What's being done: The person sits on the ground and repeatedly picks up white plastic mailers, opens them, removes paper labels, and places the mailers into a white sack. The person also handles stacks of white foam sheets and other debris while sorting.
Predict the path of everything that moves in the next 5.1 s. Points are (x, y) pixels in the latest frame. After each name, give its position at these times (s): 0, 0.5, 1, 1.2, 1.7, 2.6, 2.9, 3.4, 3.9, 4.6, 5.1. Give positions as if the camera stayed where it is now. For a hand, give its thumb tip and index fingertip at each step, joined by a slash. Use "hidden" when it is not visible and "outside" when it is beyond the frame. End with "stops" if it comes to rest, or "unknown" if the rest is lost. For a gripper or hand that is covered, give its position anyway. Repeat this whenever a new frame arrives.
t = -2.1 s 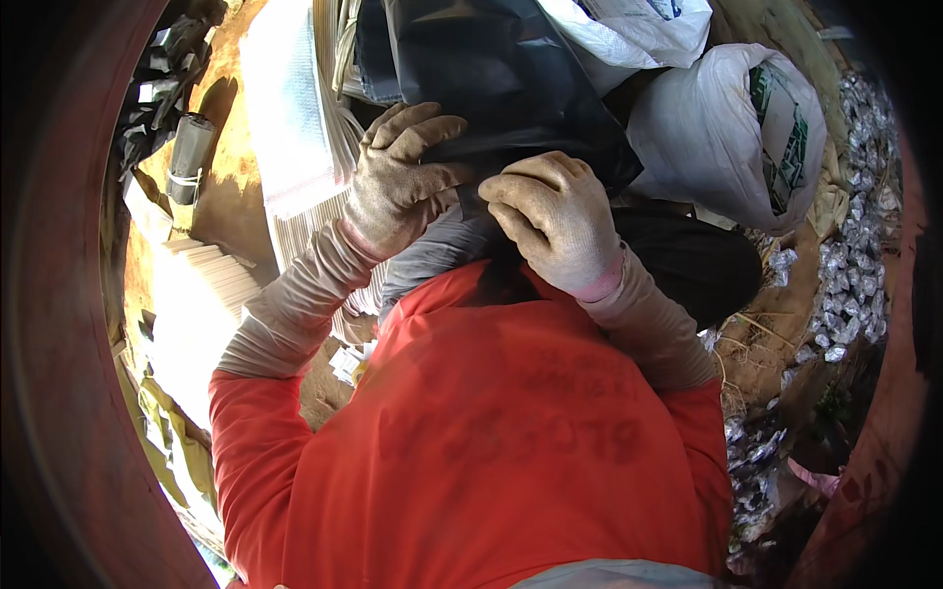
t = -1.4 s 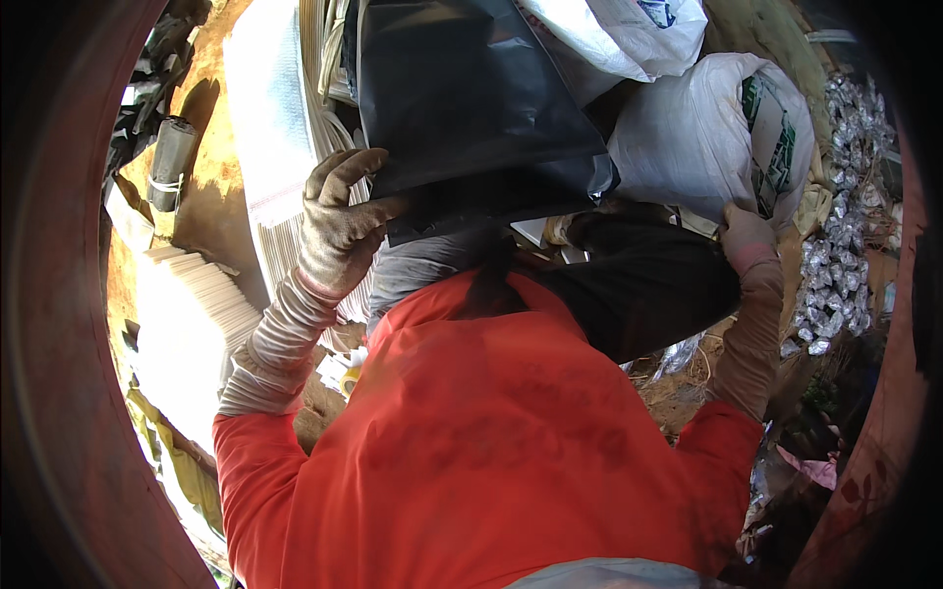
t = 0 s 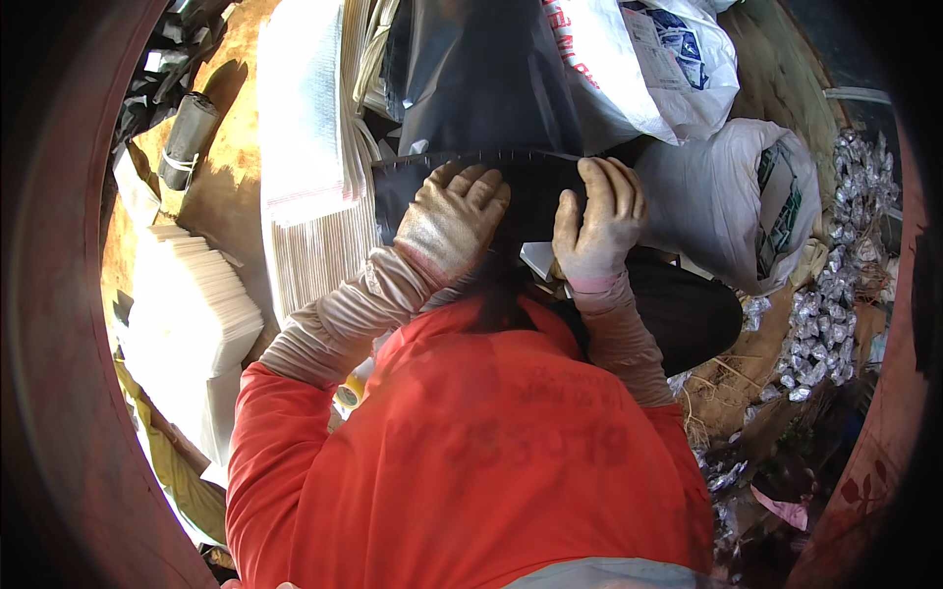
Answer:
black plastic mailer bag: (479, 100) (472, 101) (482, 131) (477, 94) (477, 94) (477, 94) (477, 94) (477, 94) (477, 94) (477, 94) (469, 104)
printed shipping label: hidden (648, 39) (648, 39) (648, 39) (716, 45) (673, 105) (667, 107) (620, 111) (542, 99) (561, 116) (490, 41)
left hand: (489, 214)/(504, 186) (439, 178)/(400, 156) (409, 211)/(405, 181) (487, 193)/(465, 127) (603, 155)/(601, 145) (572, 180)/(581, 172) (570, 179)/(579, 176) (569, 186)/(577, 182) (554, 183)/(560, 181) (425, 150)/(426, 143) (508, 228)/(507, 165)
right hand: (565, 187)/(584, 160) (503, 153)/(557, 118) (619, 150)/(638, 167) (632, 58)/(661, 52) (720, 76)/(726, 86) (631, 163)/(633, 148) (629, 166)/(631, 150) (617, 163)/(648, 123) (559, 186)/(570, 165) (624, 126)/(609, 111) (470, 101)/(481, 81)

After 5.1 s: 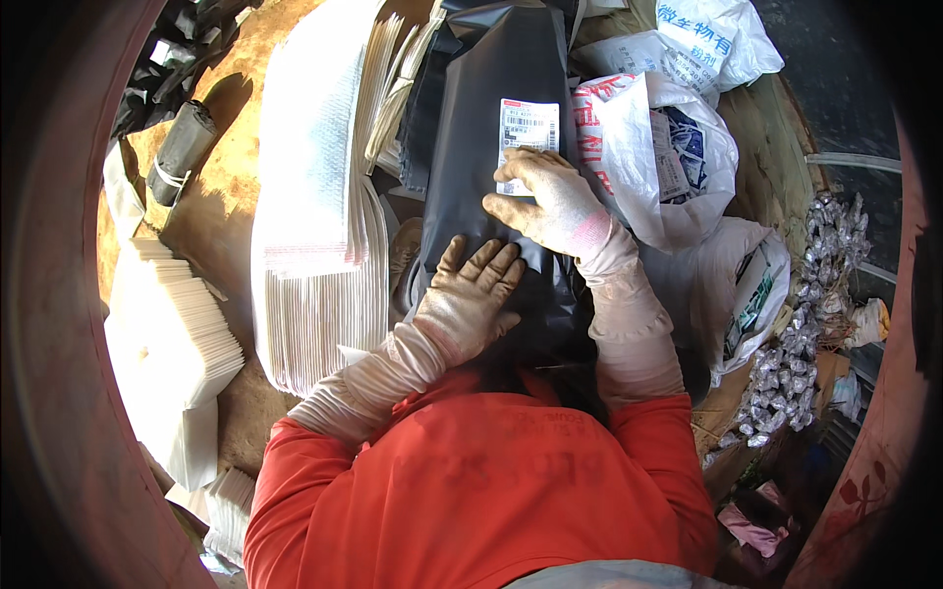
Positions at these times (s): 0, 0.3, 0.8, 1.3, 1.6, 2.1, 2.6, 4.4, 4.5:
black plastic mailer bag: (483, 184) (498, 156) (496, 114) hidden hidden hidden hidden hidden hidden
printed shipping label: (528, 143) (523, 140) (526, 110) hidden hidden hidden hidden hidden hidden
stack of white bubble mailers: (314, 147) (314, 147) (314, 147) (314, 147) (317, 142) (322, 114) (467, 42) hidden hidden
left hand: (511, 319)/(518, 261) (507, 322)/(494, 254) (508, 250)/(505, 238) (109, 97)/(116, 93) (284, 192)/(275, 196) (289, 152)/(310, 142) (430, 73)/(427, 76) (454, 74)/(447, 47) (457, 67)/(450, 40)
right hand: (495, 198)/(507, 176) (482, 211)/(485, 170) (516, 172)/(535, 124) (604, 191)/(605, 160) (529, 199)/(528, 168) (405, 119)/(406, 120) (516, 139)/(516, 123) (626, 483)/(619, 481) (628, 486)/(624, 484)

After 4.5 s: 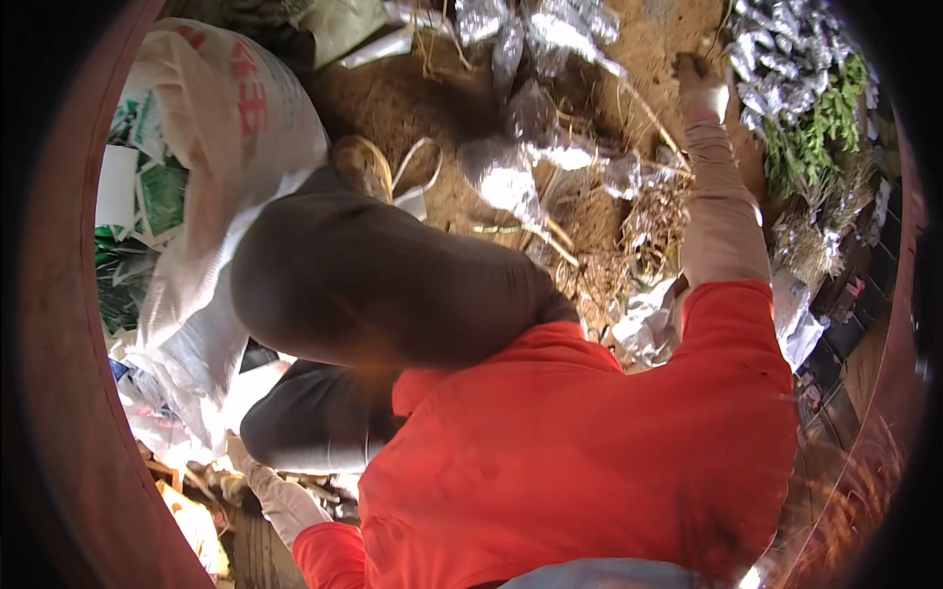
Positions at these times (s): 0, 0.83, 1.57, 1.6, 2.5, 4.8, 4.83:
bunch of saplings with plastic-wrapped roots: (582, 155) (582, 155) (583, 223) (585, 222) (619, 204) (332, 359) (332, 358)
left hand: (232, 433)/(223, 437) (210, 446)/(199, 448) (217, 458)/(207, 457) (218, 459)/(207, 458) (225, 457)/(214, 453) (273, 394)/(255, 387) (269, 399)/(250, 393)
right hand: (664, 56)/(659, 56) (660, 110)/(659, 110) (589, 233)/(583, 210) (594, 223)/(588, 205) (643, 165)/(657, 161) (296, 376)/(305, 370) (294, 374)/(304, 370)

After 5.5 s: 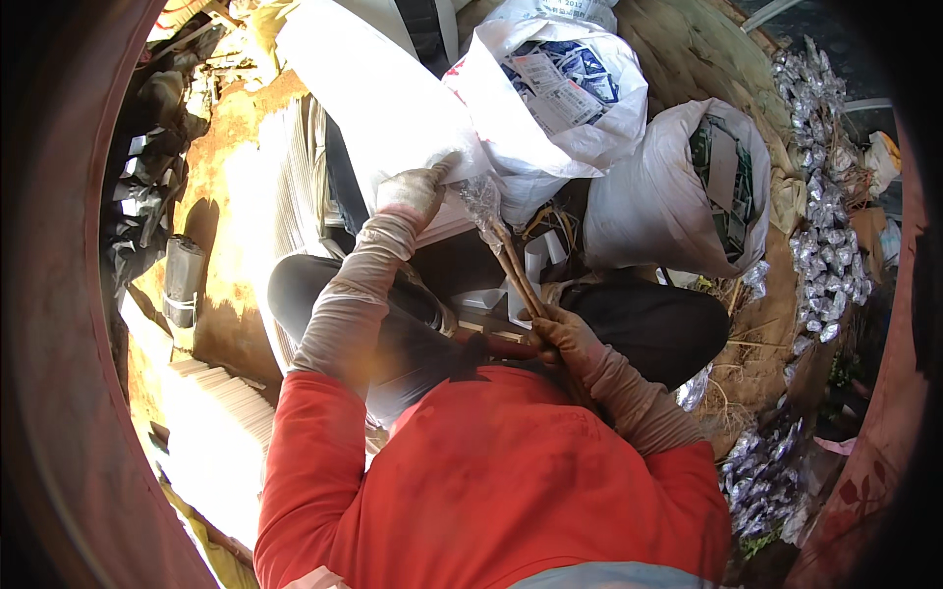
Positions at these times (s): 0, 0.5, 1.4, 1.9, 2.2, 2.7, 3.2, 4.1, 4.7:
white bubble mailer: (390, 103) (383, 99) (360, 120) (355, 120) (338, 157) (330, 153) (385, 135) (419, 142) (440, 140)
bunch of saplings with plastic-wrapped roots: (510, 262) (517, 265) (488, 249) (481, 240) (482, 250) (473, 251) (496, 278) (479, 279) hidden
left hand: (436, 190)/(452, 159) (421, 185)/(447, 148) (408, 184)/(366, 193) (414, 202)/(382, 180) (415, 218)/(383, 212) (455, 185)/(452, 172) (455, 216)/(445, 177) (460, 208)/(458, 168) (466, 281)/(481, 268)
right hand: (535, 319)/(522, 316) (544, 319)/(529, 313) (508, 292)/(508, 292) (505, 276)/(504, 281) (503, 290)/(498, 286) (498, 296)/(504, 292) (496, 285)/(486, 281) (489, 321)/(476, 298) (471, 176)/(464, 172)

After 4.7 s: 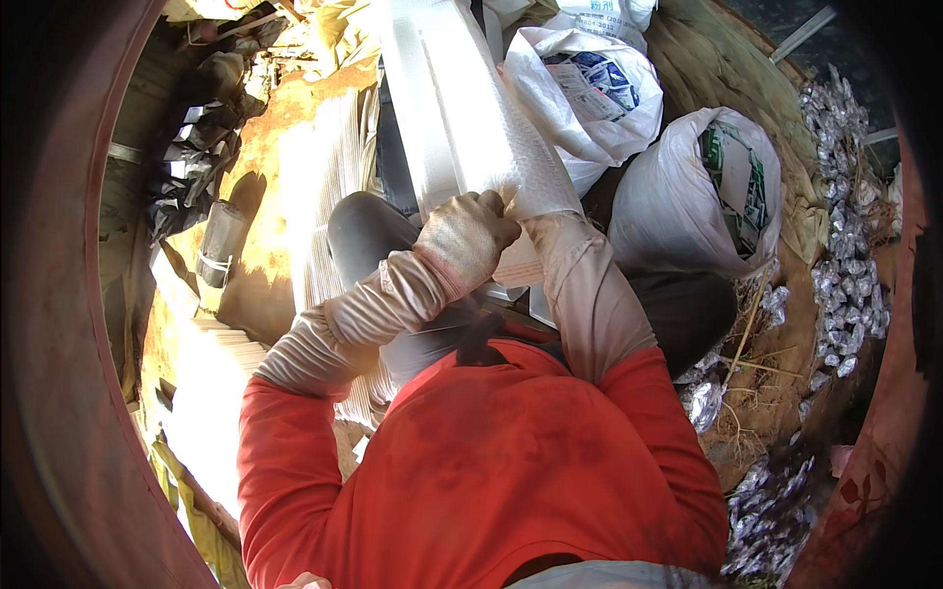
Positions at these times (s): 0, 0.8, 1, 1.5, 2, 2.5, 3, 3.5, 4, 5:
white bubble mailer: (479, 125) (493, 150) (468, 137) (457, 169) (466, 155) (456, 144) (450, 181) (452, 164) stops
printed shipping label: (585, 91) (585, 91) (585, 91) (585, 91) (585, 91) (585, 91) (571, 87) (604, 91) (521, 158) (557, 143)
left hand: (489, 242)/(504, 233) (465, 209)/(488, 190) (413, 159)/(428, 149) (381, 175)/(378, 166) (448, 227)/(460, 195) (441, 190)/(403, 180) (409, 215)/(414, 213) (470, 185)/(456, 158) (516, 158)/(531, 155) (540, 209)/(546, 204)
right hand: (503, 162)/(498, 160) (563, 321)/(565, 324) (600, 243)/(610, 206) (512, 233)/(504, 237) (498, 232)/(499, 199) (468, 209)/(507, 174) (578, 84)/(593, 79) (621, 93)/(618, 103) (587, 195)/(608, 165) (572, 181)/(590, 153)

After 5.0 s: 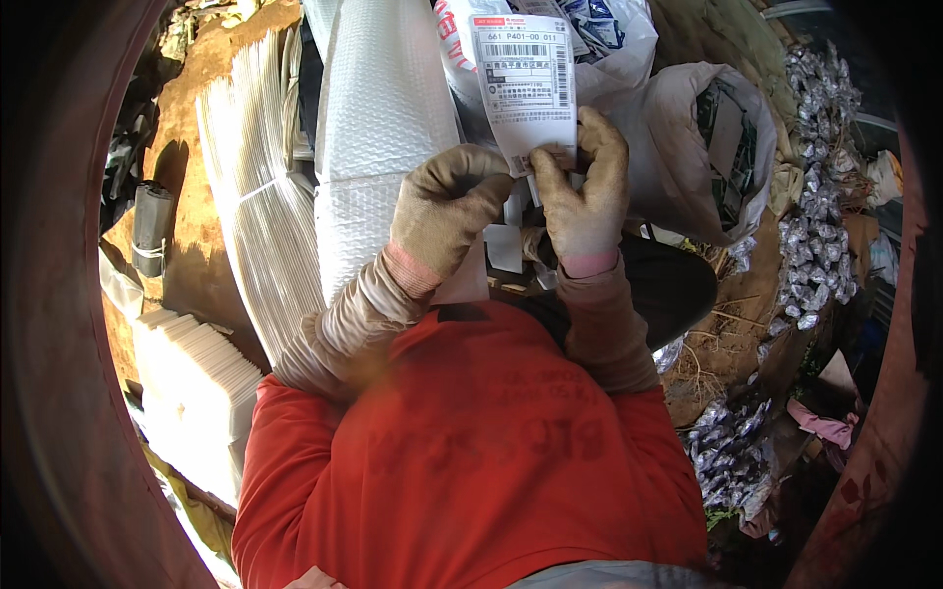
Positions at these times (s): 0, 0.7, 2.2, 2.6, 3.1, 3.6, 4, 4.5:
white bubble mailer: (386, 140) (386, 140) (384, 109) (381, 106) (371, 109) (338, 115) (126, 167) (87, 174)
printed shipping label: (526, 91) outside (367, 60) (371, 66) (371, 74) (305, 68) (75, 146) hidden
white label backing paper: hidden (309, 51) (309, 51) (319, 132) hidden hidden hidden hidden
left hand: (504, 187)/(513, 179) (359, 209)/(361, 149) (387, 198)/(404, 176) (395, 193)/(403, 181) (403, 195)/(389, 170) (379, 173)/(374, 148) (152, 203)/(150, 191) (211, 83)/(210, 67)
right hand: (546, 146)/(574, 113) (445, 37)/(451, 24) (371, 72)/(403, 23) (336, 161)/(341, 149) (381, 195)/(373, 142) (396, 131)/(372, 99) (320, 108)/(309, 63) (564, 116)/(553, 108)

